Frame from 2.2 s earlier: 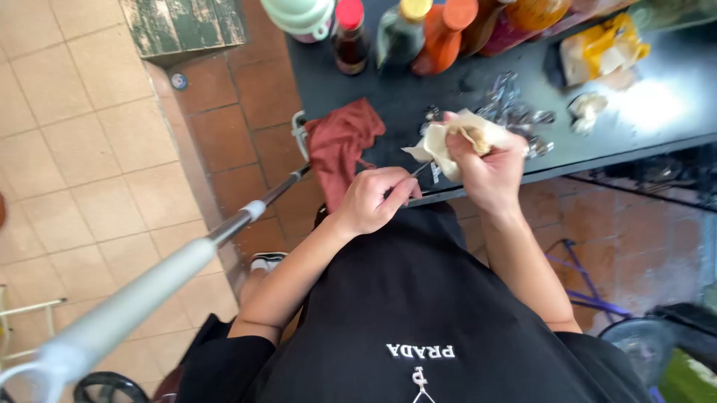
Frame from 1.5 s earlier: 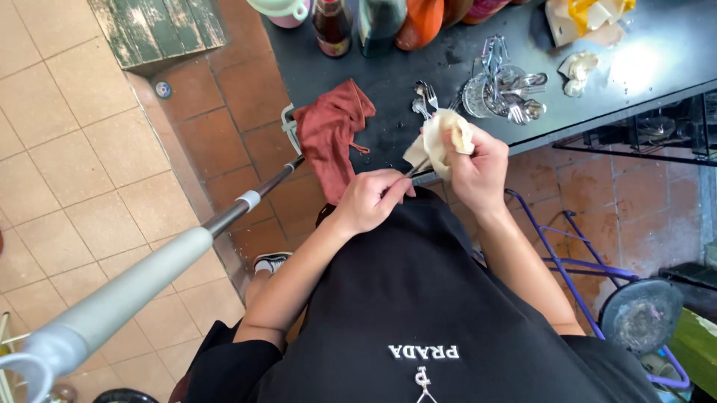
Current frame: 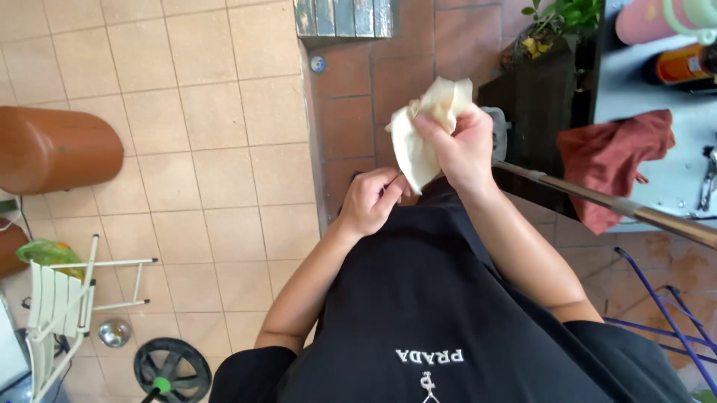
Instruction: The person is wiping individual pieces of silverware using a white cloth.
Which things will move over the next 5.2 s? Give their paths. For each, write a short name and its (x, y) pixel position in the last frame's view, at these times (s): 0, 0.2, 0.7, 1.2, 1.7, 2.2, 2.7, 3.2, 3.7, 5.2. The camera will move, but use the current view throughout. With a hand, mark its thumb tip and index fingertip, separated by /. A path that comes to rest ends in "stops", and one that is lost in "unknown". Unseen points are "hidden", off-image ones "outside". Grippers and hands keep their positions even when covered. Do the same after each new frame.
white wiping cloth: (426, 129) (422, 130) (484, 105) (490, 111) (524, 141) (569, 164) (650, 203) (690, 254) outside outside
small metal fork: hidden hidden hidden hidden hidden hidden hidden (694, 224) hidden outside
left hand: (402, 179)/(404, 191) (407, 174)/(406, 181) (464, 149)/(461, 161) (474, 147)/(474, 151) (490, 179)/(485, 189) (518, 199)/(509, 208) (593, 239)/(581, 239) (711, 283)/(711, 275) (704, 294)/(694, 307) outside
right hand: (420, 116)/(420, 108) (426, 109)/(422, 108) (488, 86)/(482, 84) (499, 99)/(490, 102) (534, 123)/(541, 113) (578, 157)/(569, 146) (667, 193)/(650, 188) (695, 248)/(683, 242) outside outside

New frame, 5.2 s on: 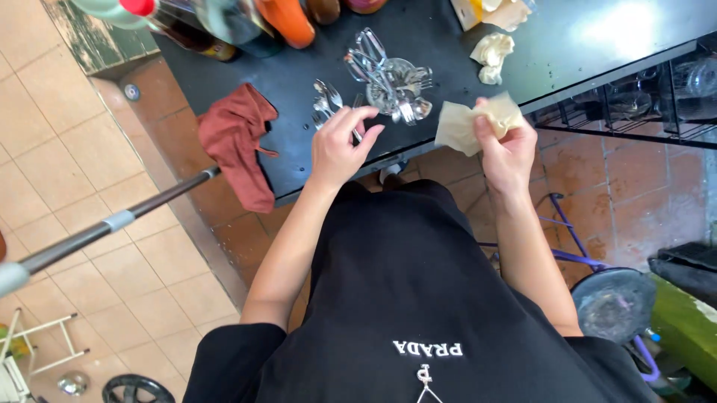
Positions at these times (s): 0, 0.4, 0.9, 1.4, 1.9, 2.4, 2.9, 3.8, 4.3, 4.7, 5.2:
white wiping cloth: (475, 123) (489, 129) (482, 138) (499, 153) (469, 156) (502, 109) (434, 190) (408, 218) (411, 203) (414, 199) (419, 191)
small metal fork: (326, 130) (339, 138) (359, 152) stops
metal fork: hidden (408, 111) (436, 129) (469, 151) (435, 153) (429, 149) (424, 146) (378, 183) (391, 167) (409, 164) (411, 170)
left hand: (381, 128)/(374, 114) (403, 107)/(397, 106) (460, 166)/(454, 163) (467, 165)/(460, 163) (437, 162)/(432, 160) (437, 160)/(436, 159) (427, 155)/(427, 152) (362, 169)/(375, 172) (383, 159)/(380, 150) (408, 163)/(405, 156) (407, 155)/(405, 149)
right hand: (478, 116)/(482, 103) (493, 119)/(495, 113) (480, 133)/(481, 116) (496, 143)/(511, 138) (470, 184)/(482, 163) (493, 145)/(515, 140) (434, 178)/(432, 163) (407, 209)/(399, 201) (411, 197)/(410, 190) (418, 187)/(413, 182) (423, 186)/(417, 181)

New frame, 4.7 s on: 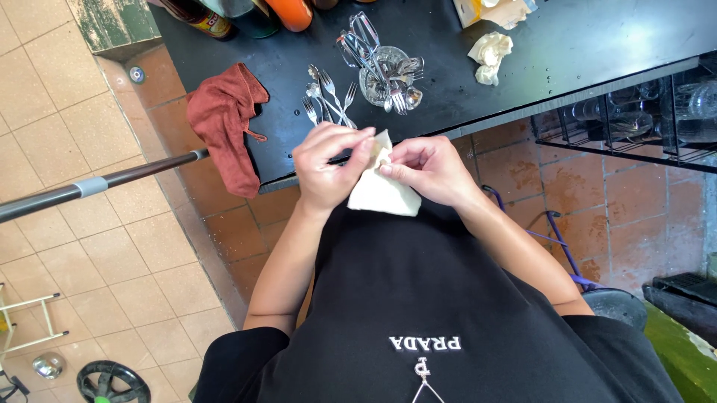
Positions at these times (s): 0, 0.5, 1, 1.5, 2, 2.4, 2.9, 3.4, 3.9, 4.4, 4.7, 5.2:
white wiping cloth: (381, 182) (387, 175) (390, 172) (405, 159) (432, 126) (441, 127) (448, 125) (483, 89) (430, 115) (452, 108) (465, 106) (416, 126)
metal fork: (375, 143) (377, 150) (366, 131) (408, 132) hidden hidden hidden (437, 150) (423, 134) (424, 162) (428, 155) (430, 125)
left hand: (370, 139)/(367, 131) (370, 130)/(367, 123) (352, 116)/(350, 113) (403, 148)/(404, 133) (423, 190)/(420, 181) (436, 185)/(435, 175) (442, 184)/(433, 187) (432, 178)/(429, 180) (417, 168)/(413, 171) (418, 172)/(414, 172) (416, 174)/(410, 176) (418, 171)/(415, 164)
right hand: (386, 169)/(382, 165) (392, 169)/(386, 165) (393, 165)/(389, 162) (405, 151)/(399, 142) (445, 124)/(449, 116) (449, 126)/(451, 110) (454, 125)/(453, 111) (494, 92)/(494, 82) (450, 120)/(435, 113) (454, 113)/(455, 101) (467, 111)/(471, 97) (436, 126)/(422, 124)

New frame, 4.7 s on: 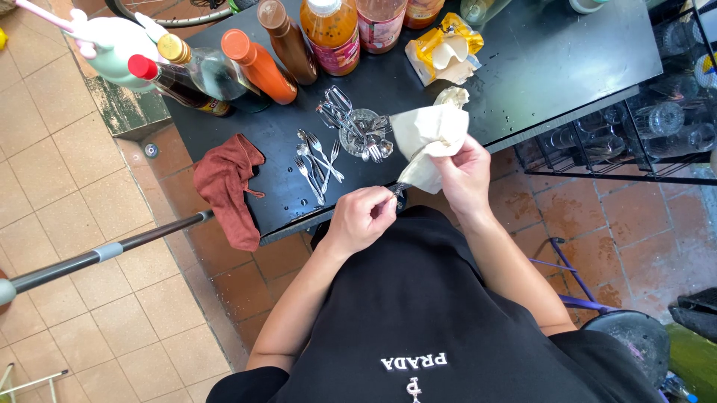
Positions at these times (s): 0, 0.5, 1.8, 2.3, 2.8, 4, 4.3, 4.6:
white wiping cloth: (429, 142) (391, 163) (362, 161) (343, 137) (263, 173) (279, 162) (297, 154) (337, 138)
metal fork: (402, 186) (402, 161) (373, 156) (301, 185) (261, 153) (277, 151) (279, 161) (280, 172)
left hand: (393, 203)/(389, 206) (395, 201)/(393, 195) (358, 192)/(355, 190) (294, 196)/(291, 196) (248, 189)/(255, 187) (262, 198)/(259, 196) (261, 198)/(262, 198) (264, 198)/(268, 208)
right hand: (431, 146)/(433, 135) (407, 161)/(395, 161) (374, 163)/(368, 169) (342, 145)/(342, 136) (275, 179)/(265, 181) (286, 159)/(276, 159) (292, 146)/(297, 135) (339, 132)/(336, 129)

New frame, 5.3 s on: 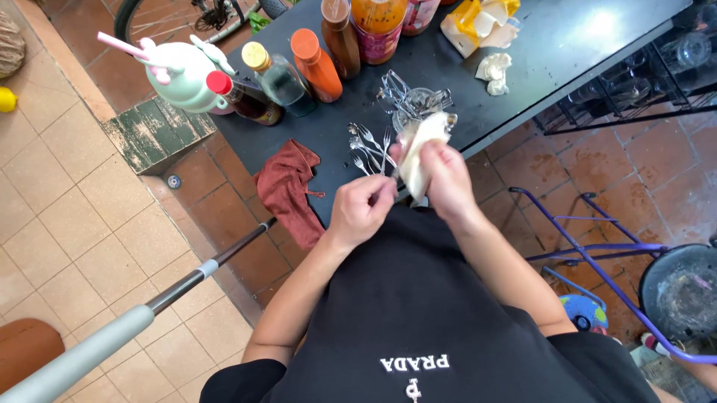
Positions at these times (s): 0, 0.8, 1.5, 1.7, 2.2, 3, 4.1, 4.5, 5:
white wiping cloth: (421, 150) (406, 153) (425, 147) (430, 147) (427, 148) (407, 152) (414, 140) (416, 144) (421, 147)
metal fork: (398, 168) (390, 168) (405, 185) (401, 190) (405, 187) (395, 189) (401, 186) stops
left hand: (391, 186)/(392, 187) (386, 185)/(387, 190) (397, 195)/(393, 198) (399, 195)/(393, 199) (402, 195)/(397, 199) (394, 195)/(391, 199) (400, 197)/(398, 209) (399, 191)/(393, 200) (399, 189)/(394, 196)
right hand: (426, 142)/(403, 140) (418, 154)/(403, 159) (417, 142)/(416, 133) (421, 149)/(418, 146) (425, 137)/(421, 139) (412, 145)/(403, 160) (412, 137)/(408, 132) (414, 139)/(409, 139) (418, 134)/(418, 128)

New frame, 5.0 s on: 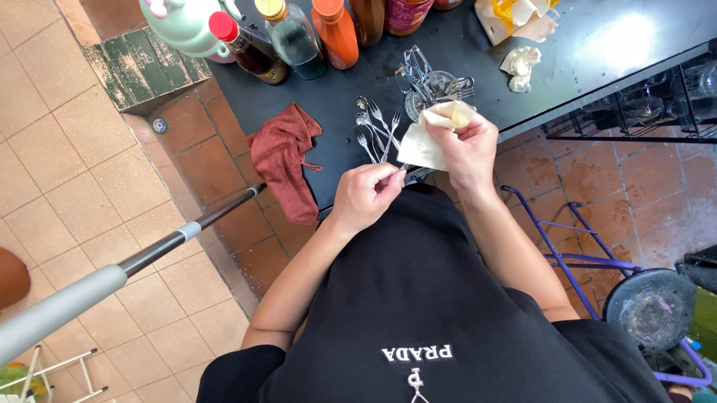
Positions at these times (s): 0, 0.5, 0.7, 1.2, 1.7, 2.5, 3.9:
white wiping cloth: (434, 133) (424, 124) (429, 132) (430, 123) (426, 125) (436, 132) (409, 135)
right hand: (432, 118)/(433, 112) (422, 119)/(415, 116) (424, 120)/(425, 112) (430, 118)/(423, 118) (421, 123)/(414, 116) (436, 130)/(429, 119) (403, 149)/(395, 146)

